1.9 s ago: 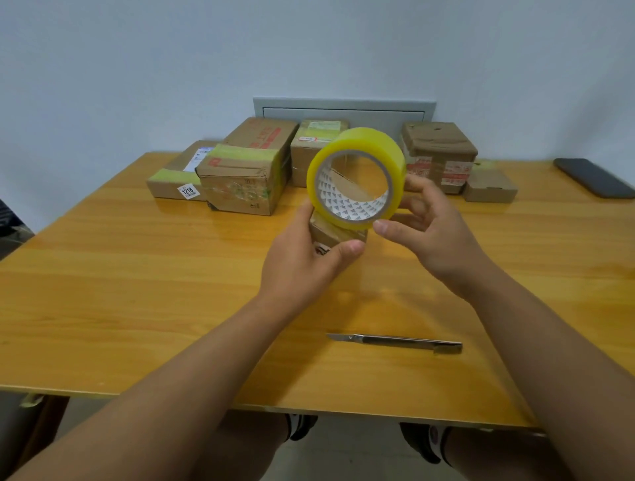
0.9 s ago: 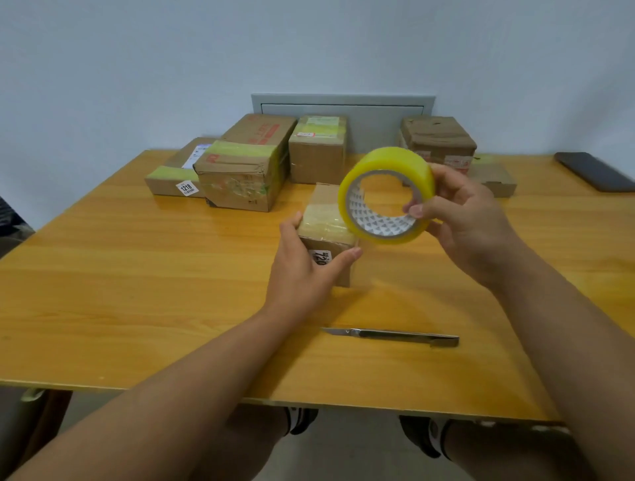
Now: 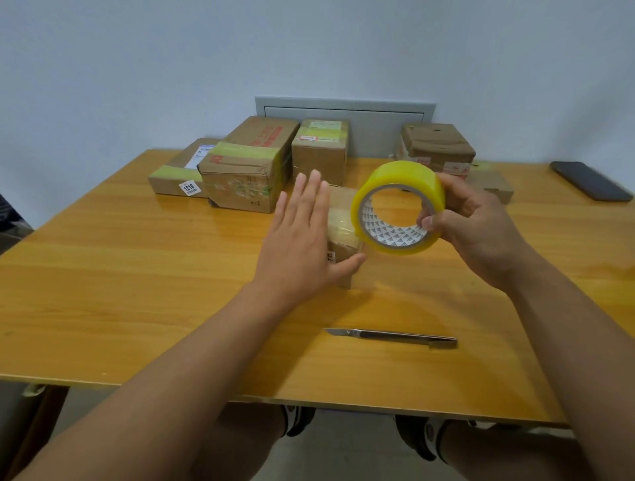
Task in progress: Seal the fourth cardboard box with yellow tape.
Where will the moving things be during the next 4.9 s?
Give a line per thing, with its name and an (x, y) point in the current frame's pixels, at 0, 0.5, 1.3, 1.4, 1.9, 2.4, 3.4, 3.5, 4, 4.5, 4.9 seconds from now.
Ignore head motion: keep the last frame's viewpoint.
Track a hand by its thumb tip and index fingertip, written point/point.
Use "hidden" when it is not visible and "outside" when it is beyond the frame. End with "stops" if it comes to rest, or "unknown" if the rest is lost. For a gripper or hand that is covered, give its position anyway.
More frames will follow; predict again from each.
yellow tape roll: (398, 207) (395, 206) (410, 215) (404, 219) (363, 208) (335, 200) (378, 235) (376, 239) (370, 232) (358, 195) (353, 193)
small cardboard box with white shipping label: (339, 236) (342, 235) (332, 227) (332, 228) (315, 227) (312, 239) (310, 223) (317, 221) (310, 216) (339, 250) (341, 252)
left hand: (367, 250)/(323, 180) (365, 244)/(352, 191) (364, 239)/(360, 196) (363, 243)/(360, 201) (336, 242)/(317, 188) (310, 229)/(294, 198) (326, 245)/(285, 202) (330, 244)/(297, 193) (328, 263)/(322, 197) (357, 251)/(322, 209) (362, 257)/(326, 212)
right hand: (417, 221)/(412, 178) (411, 224)/(416, 167) (419, 238)/(419, 207) (416, 241)/(414, 213) (372, 232)/(380, 203) (338, 232)/(362, 194) (391, 239)/(390, 191) (388, 243)/(386, 197) (383, 236)/(388, 181) (363, 227)/(379, 199) (356, 225)/(367, 198)

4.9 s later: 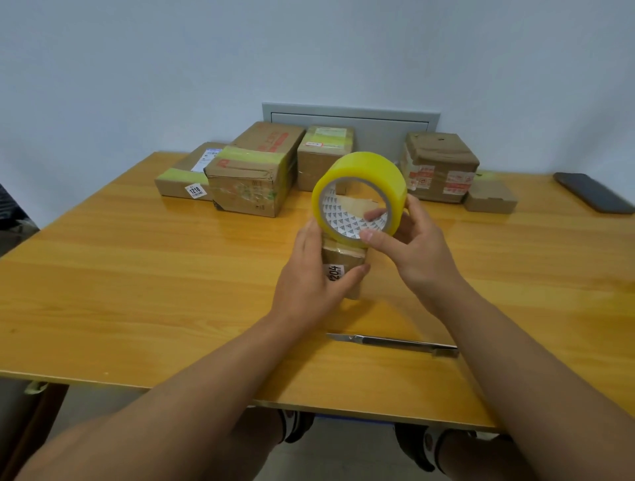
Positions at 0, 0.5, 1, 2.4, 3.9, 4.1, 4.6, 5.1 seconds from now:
yellow tape roll: (359, 199) (396, 211) (393, 225) (451, 251) stops
small cardboard box with white shipping label: (345, 258) (331, 233) (332, 229) (298, 227) stops
metal utility knife: (394, 343) (394, 343) (394, 343) (394, 343) (388, 209) (391, 208) (398, 210) (390, 214)
left hand: (366, 263)/(331, 217) (346, 253)/(307, 206) (352, 268)/(344, 211) (336, 267)/(329, 205) (325, 261)/(320, 201) stops
right hand: (361, 231)/(372, 204) (411, 223)/(419, 170) (406, 233)/(417, 181) (391, 319)/(389, 311) (368, 194)/(350, 215) (373, 193)/(352, 216) (378, 206)/(369, 211) (372, 210)/(364, 218)

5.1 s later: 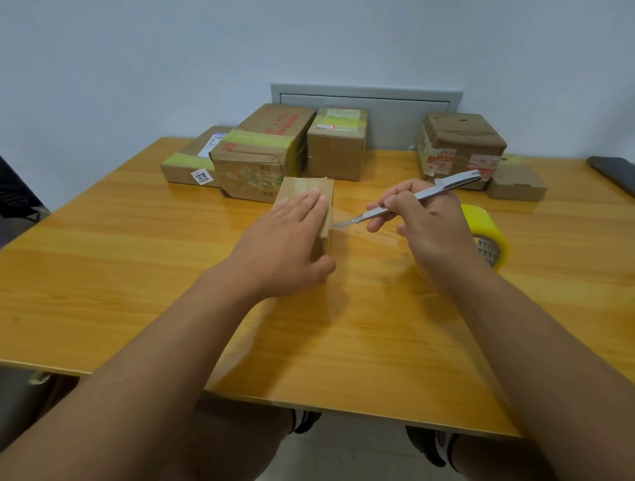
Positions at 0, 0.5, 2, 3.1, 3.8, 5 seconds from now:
yellow tape roll: (485, 238) (485, 238) (485, 238) (411, 238) (401, 240) (420, 255)
small cardboard box with white shipping label: (306, 213) (306, 213) (307, 218) (307, 210) (277, 205) (276, 207)
metal utility knife: (409, 199) (403, 199) (366, 318) (387, 339) stops
left hand: (336, 253)/(330, 185) (336, 253)/(330, 185) (317, 231)/(327, 193) (342, 254)/(330, 188) (312, 234)/(301, 189) (304, 239)/(288, 184)
right hand: (389, 195)/(380, 204) (380, 194)/(373, 205) (387, 339)/(347, 318) (397, 239)/(412, 216) (399, 239)/(400, 225) (313, 242)/(308, 206)

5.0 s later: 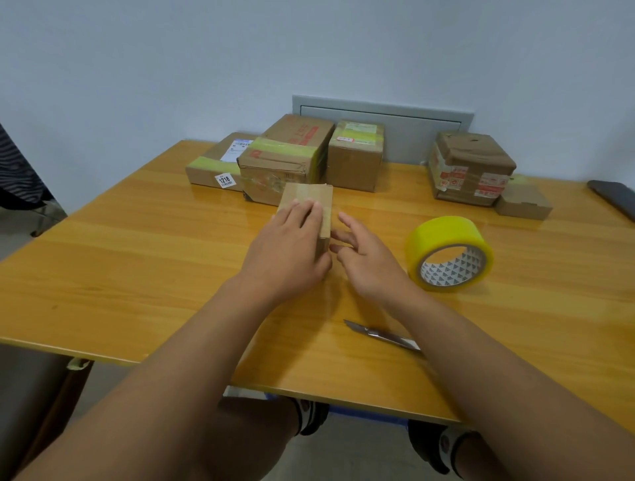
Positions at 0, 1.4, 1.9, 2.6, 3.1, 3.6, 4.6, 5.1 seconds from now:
small cardboard box with white shipping label: (307, 213) (402, 175) (416, 175) (387, 159) (413, 161) (443, 117) (412, 180) (405, 158)
left hand: (332, 244)/(319, 192) (424, 188)/(415, 165) (432, 183)/(387, 146) (390, 157)/(367, 129) (408, 245)/(446, 174) (429, 151)/(448, 95) (415, 195)/(433, 168) (408, 179)/(414, 148)
right hand: (339, 248)/(334, 214) (439, 203)/(422, 186) (464, 203)/(443, 196) (406, 240)/(449, 159) (448, 237)/(450, 178) (464, 158)/(479, 102) (468, 202)/(467, 184) (441, 185)/(462, 136)

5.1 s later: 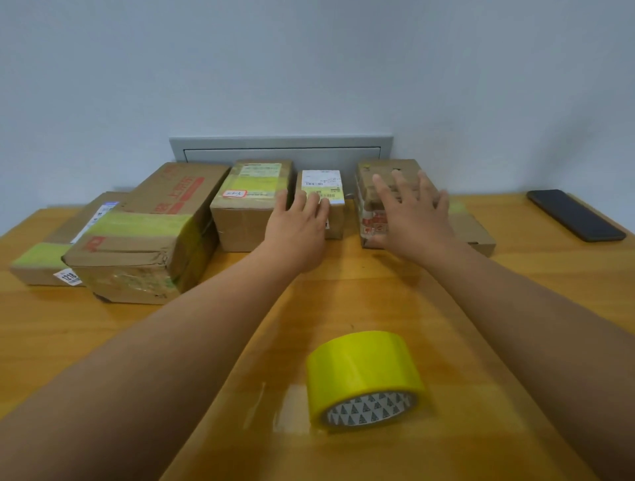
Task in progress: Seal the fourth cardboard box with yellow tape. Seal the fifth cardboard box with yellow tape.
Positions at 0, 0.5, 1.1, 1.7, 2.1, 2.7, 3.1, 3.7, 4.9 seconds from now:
yellow tape roll: (364, 380) (364, 380) (364, 380) (364, 380) (364, 380) (364, 380) (349, 394) (310, 388) (319, 355)
cardboard box with red and white tape: (392, 201) (398, 207) (399, 226) (168, 344) (87, 461) (112, 418) (118, 406) (116, 407) (127, 407)
left hand: (322, 233)/(324, 193) (348, 241)/(346, 194) (377, 241)/(377, 196) (124, 329)/(101, 325) (41, 475)/(41, 420) (168, 404)/(162, 359) (173, 394)/(163, 355) (167, 397)/(145, 331) (188, 390)/(208, 379)
right hand: (362, 236)/(377, 172) (370, 209)/(374, 203) (402, 248)/(444, 196) (173, 393)/(228, 266) outside/(139, 401) (286, 364)/(305, 317) (314, 380)/(352, 372) (267, 371)/(317, 378) unknown

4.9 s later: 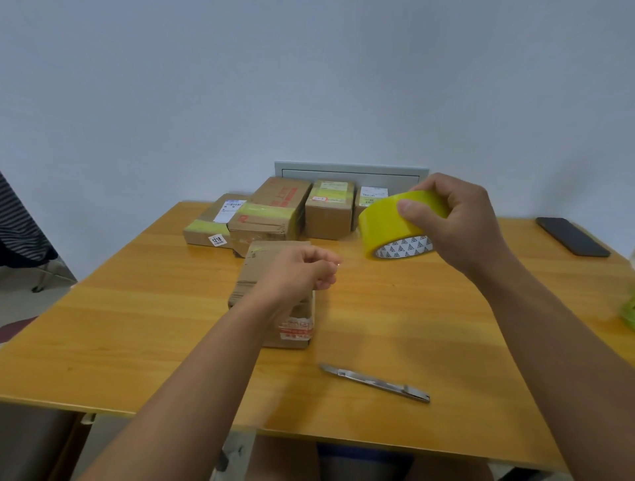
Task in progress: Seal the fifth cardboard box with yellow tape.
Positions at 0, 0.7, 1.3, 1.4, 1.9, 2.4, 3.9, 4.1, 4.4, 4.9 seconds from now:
yellow tape roll: (400, 226) (350, 240) (347, 251) (346, 251) (342, 255) (341, 258) (336, 266) (335, 265) (338, 266) (362, 269)
cardboard box with red and white tape: (276, 295) (276, 295) (276, 295) (276, 295) (276, 295) (276, 295) (279, 293) (279, 293) (280, 293) (299, 289)
left hand: (331, 266)/(338, 264) (248, 234)/(248, 244) (256, 245)/(244, 231) (254, 247)/(244, 231) (254, 250)/(248, 239) (253, 252)/(249, 236) (308, 272)/(285, 244) (316, 277)/(296, 242) (320, 291)/(301, 245) (338, 289)/(336, 244)
right hand: (404, 200)/(406, 200) (331, 219)/(346, 220) (319, 234)/(332, 226) (319, 234)/(331, 227) (316, 241)/(328, 234) (319, 243)/(332, 238) (324, 245)/(335, 246) (323, 257)/(337, 233) (343, 271)/(342, 232) (376, 271)/(368, 228)

